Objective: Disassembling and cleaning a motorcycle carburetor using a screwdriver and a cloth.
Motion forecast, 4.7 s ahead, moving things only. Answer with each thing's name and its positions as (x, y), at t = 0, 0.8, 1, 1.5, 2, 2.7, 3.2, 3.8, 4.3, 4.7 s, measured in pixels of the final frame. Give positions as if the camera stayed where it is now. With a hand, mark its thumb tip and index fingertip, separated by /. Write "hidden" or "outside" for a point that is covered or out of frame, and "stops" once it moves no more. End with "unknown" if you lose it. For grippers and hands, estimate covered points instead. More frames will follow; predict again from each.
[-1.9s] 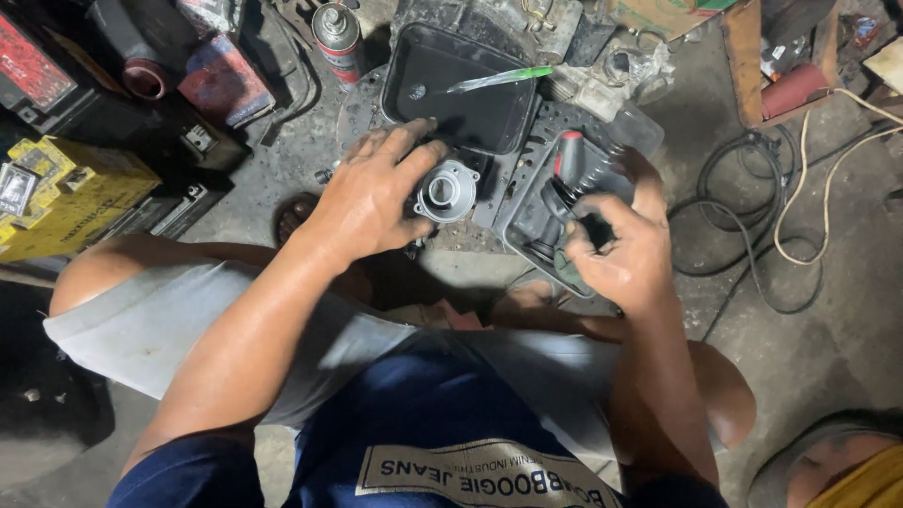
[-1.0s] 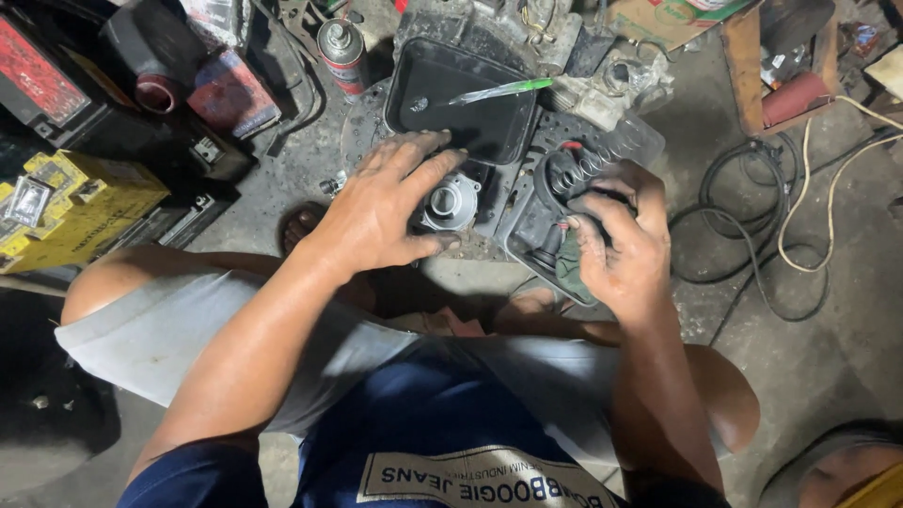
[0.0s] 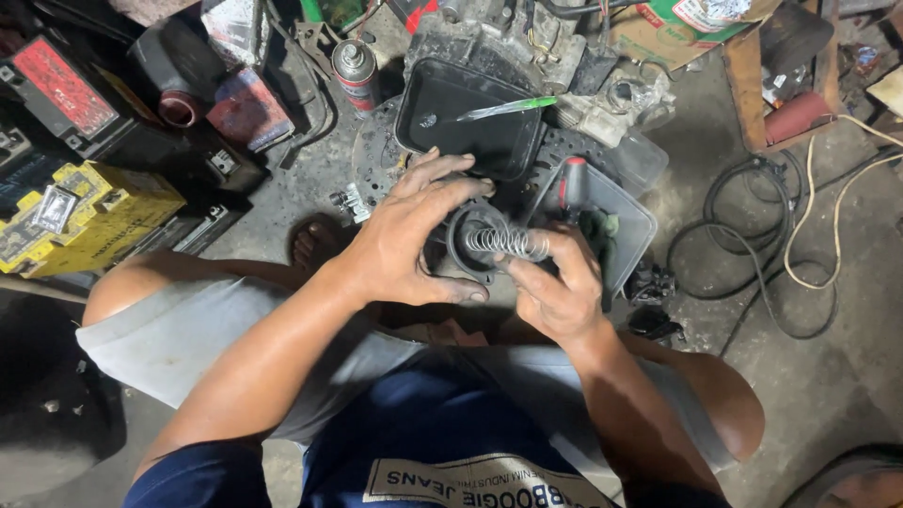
black round carburetor cap: (477, 237) (478, 227) (480, 235) (478, 247) (456, 222) (425, 189) (400, 174) (402, 176) (419, 182) (414, 185)
metal coil spring: (508, 243) (523, 256) (528, 256) (555, 248) (619, 200) (565, 212) (535, 156) (546, 178) (535, 198) (535, 198)
left hand: (485, 301)/(486, 186) (478, 274)/(476, 175) (477, 271)/(488, 186) (495, 307)/(492, 199) (475, 261)/(475, 176) (393, 161)/(447, 140) (359, 150)/(414, 132) (367, 151)/(417, 132) (383, 147)/(437, 129) (367, 154)/(444, 135)
right hand: (507, 259)/(499, 263) (506, 273)/(518, 241) (497, 264)/(515, 222) (516, 254)/(515, 236) (591, 203)/(585, 190) (549, 223)/(593, 176) (529, 164)/(566, 145) (559, 162)/(578, 164) (589, 204)/(617, 203) (585, 235)/(603, 220)

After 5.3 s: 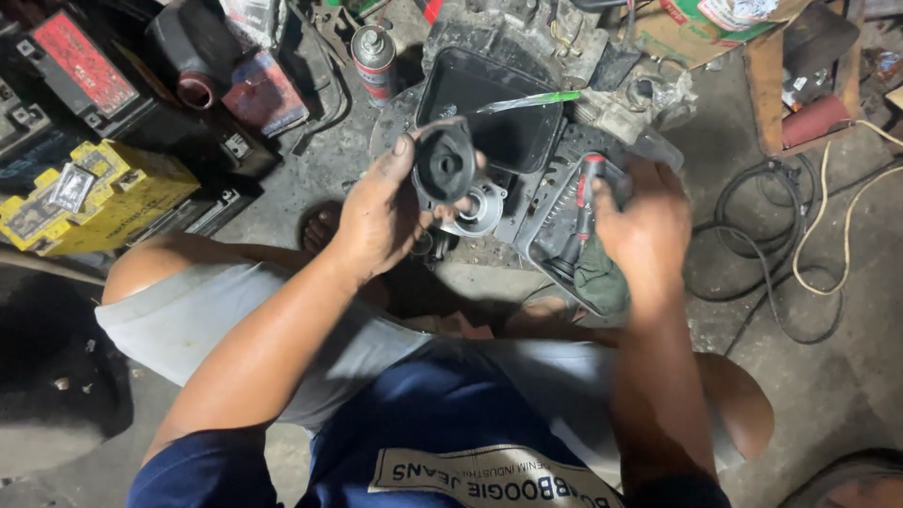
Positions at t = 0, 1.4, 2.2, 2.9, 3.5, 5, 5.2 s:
black round carburetor cap: (444, 162) (467, 95) (480, 83) (488, 87) (483, 87) (481, 135) (479, 155)
green and clear toothbrush: (522, 102) (540, 127) (526, 134) (515, 150) (540, 135) (540, 133) (535, 140)
left hand: (401, 140)/(456, 118) (452, 58)/(479, 64) (462, 75)/(497, 54) (465, 74)/(507, 48) (476, 76)/(498, 60) (485, 73)/(495, 131) (485, 107)/(507, 110)
right hand: (600, 190)/(624, 171) (578, 157)/(573, 138) (563, 182)/(554, 145) (546, 178)/(528, 165) (577, 185)/(569, 154) (580, 152)/(557, 126) (581, 152)/(549, 127)

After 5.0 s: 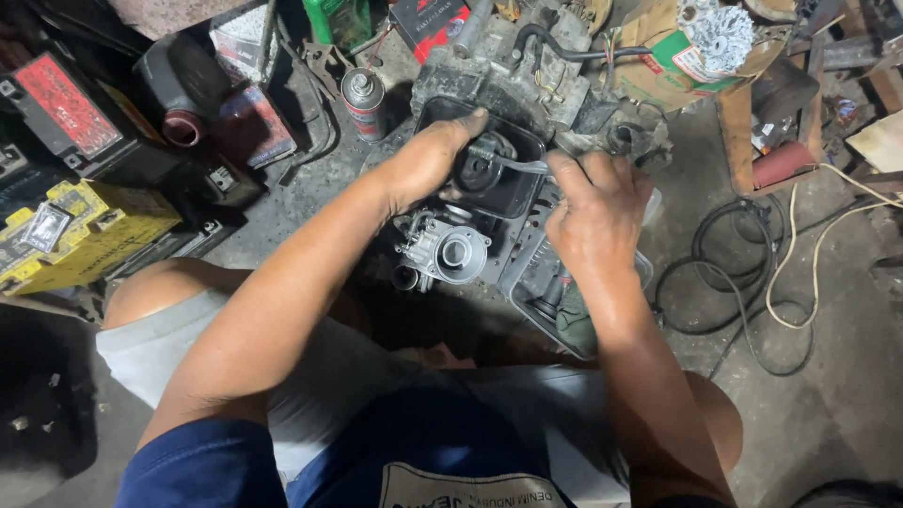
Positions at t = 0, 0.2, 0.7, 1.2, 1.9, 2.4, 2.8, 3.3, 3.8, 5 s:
black round carburetor cap: (477, 168) (473, 185) (478, 145) (469, 170) (489, 157) (483, 173) (486, 189) (487, 160) (489, 152) (481, 213)
green and clear toothbrush: (533, 168) (529, 175) (538, 156) (527, 178) (541, 173) (534, 178) (539, 182) (533, 184) (530, 194) (533, 206)
left hand: (482, 111)/(490, 164) (481, 142)/(499, 144) (462, 103)/(483, 109) (440, 145)/(478, 133) (461, 128)/(507, 125) (469, 121)/(511, 160) (511, 132)/(506, 168) (467, 125)/(504, 132) (464, 137)/(498, 114) (503, 171)/(488, 206)
right hand: (569, 185)/(547, 161) (570, 185)/(541, 162) (566, 190)/(554, 151) (551, 202)/(543, 173) (561, 188)/(563, 170) (555, 198)/(549, 178) (562, 180)/(552, 172) (553, 204)/(552, 210) (552, 230)/(550, 225) (552, 216)/(558, 216)

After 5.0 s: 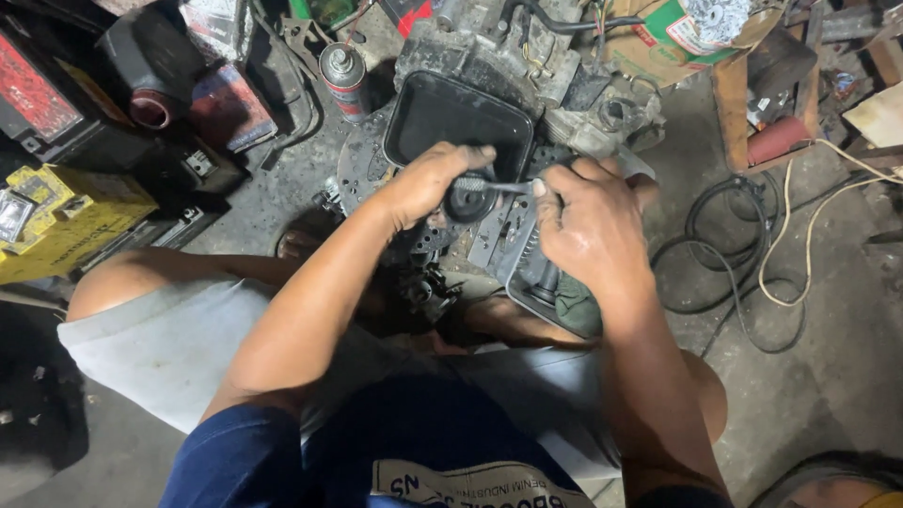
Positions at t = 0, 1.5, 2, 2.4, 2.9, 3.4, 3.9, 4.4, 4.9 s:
black round carburetor cap: (468, 196) (447, 106) (452, 110) (484, 127) (486, 144) (467, 129) (463, 136) (470, 125) (470, 130)
green and clear toothbrush: (522, 188) (549, 149) (495, 188) (524, 171) (542, 164) (529, 160) (514, 168) (512, 181) (513, 161)
left hand: (489, 151)/(476, 189) (409, 103)/(450, 64) (418, 93)/(445, 61) (474, 159)/(504, 85) (493, 184)/(497, 90) (444, 116)/(487, 87) (468, 129)/(485, 105) (479, 168)/(478, 89) (478, 164)/(480, 92)
right hand: (542, 197)/(548, 198) (563, 161)/(579, 181) (510, 198)/(516, 194) (542, 187)/(553, 183) (553, 181)/(559, 163) (551, 181)/(551, 157) (525, 193)/(526, 175) (534, 193)/(523, 221) (524, 181)/(515, 182)

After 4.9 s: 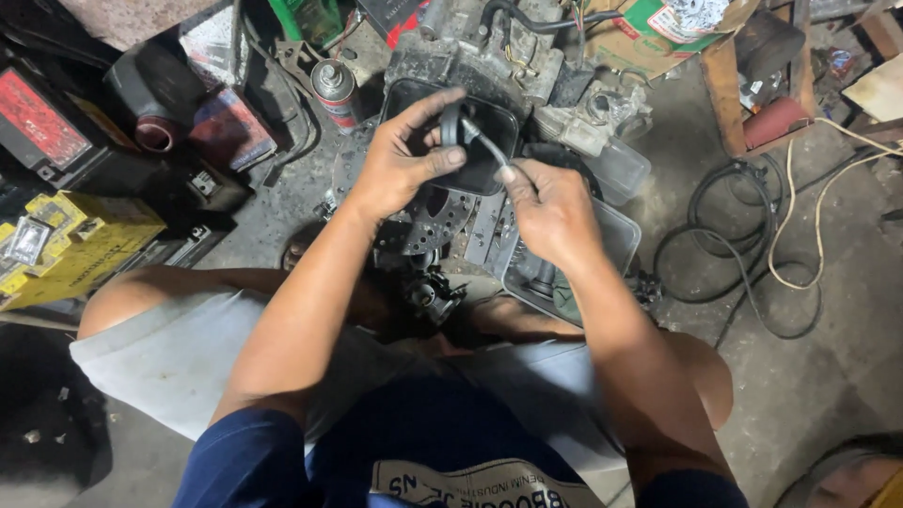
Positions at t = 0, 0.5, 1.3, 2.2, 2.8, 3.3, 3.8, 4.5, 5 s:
black round carburetor cap: (453, 131) (456, 140) (449, 203) (462, 144) (455, 162) (479, 184) (463, 240) hidden hidden
green and clear toothbrush: (499, 158) (515, 160) (498, 197) (539, 159) (517, 163) (514, 182) (483, 142) stops
silver carburetor body: (435, 296) (435, 296) (435, 296) (435, 296) (435, 296) (435, 296) (440, 286) (444, 276) (441, 278)
left hand: (463, 164)/(460, 93) (439, 135)/(455, 109) (454, 169)/(450, 193) (463, 180)/(460, 105) (455, 193)/(456, 125) (481, 213)/(484, 148) (480, 267)/(474, 200) (418, 297)/(415, 285) (424, 286)/(409, 273)
right hand: (511, 177)/(503, 179) (538, 180)/(531, 165) (512, 202)/(504, 192) (553, 187)/(554, 158) (543, 189)/(535, 149) (518, 178)/(518, 163) (500, 247)/(497, 238) (452, 296)/(460, 268) (446, 306)/(456, 269)

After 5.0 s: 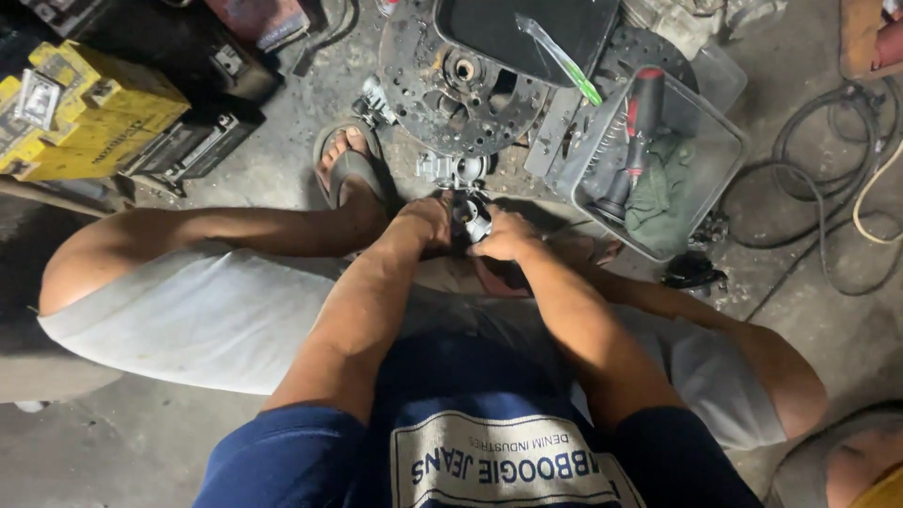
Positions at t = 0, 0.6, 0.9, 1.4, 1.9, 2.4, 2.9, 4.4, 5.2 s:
black round carburetor cap: hidden hidden hidden (433, 226) (438, 120) (430, 117) (534, 120) (619, 116) (596, 147)
silver carburetor body: (473, 219) (479, 245) (482, 238) (483, 221) (486, 121) (485, 119) hidden (476, 99) (476, 99)
dark green cloth: (660, 193) (660, 193) (660, 193) (660, 193) (660, 193) (660, 193) (660, 193) (732, 210) (648, 141)
left hand: (454, 227)/(437, 210) (441, 264)/(439, 252) (446, 249)/(431, 238) (429, 262)/(429, 189) (443, 166)/(425, 78) (434, 160)/(419, 64) (490, 184)/(534, 31) (592, 95)/(632, 85) (594, 110)/(610, 114)
right hand: (475, 251)/(489, 211) (477, 272)/(494, 235) (479, 270)/(498, 225) (501, 268)/(508, 210) (482, 172)/(502, 105) (477, 176)/(517, 93) (662, 174)/(689, 106) (802, 219)/(783, 194) (651, 142)/(660, 105)

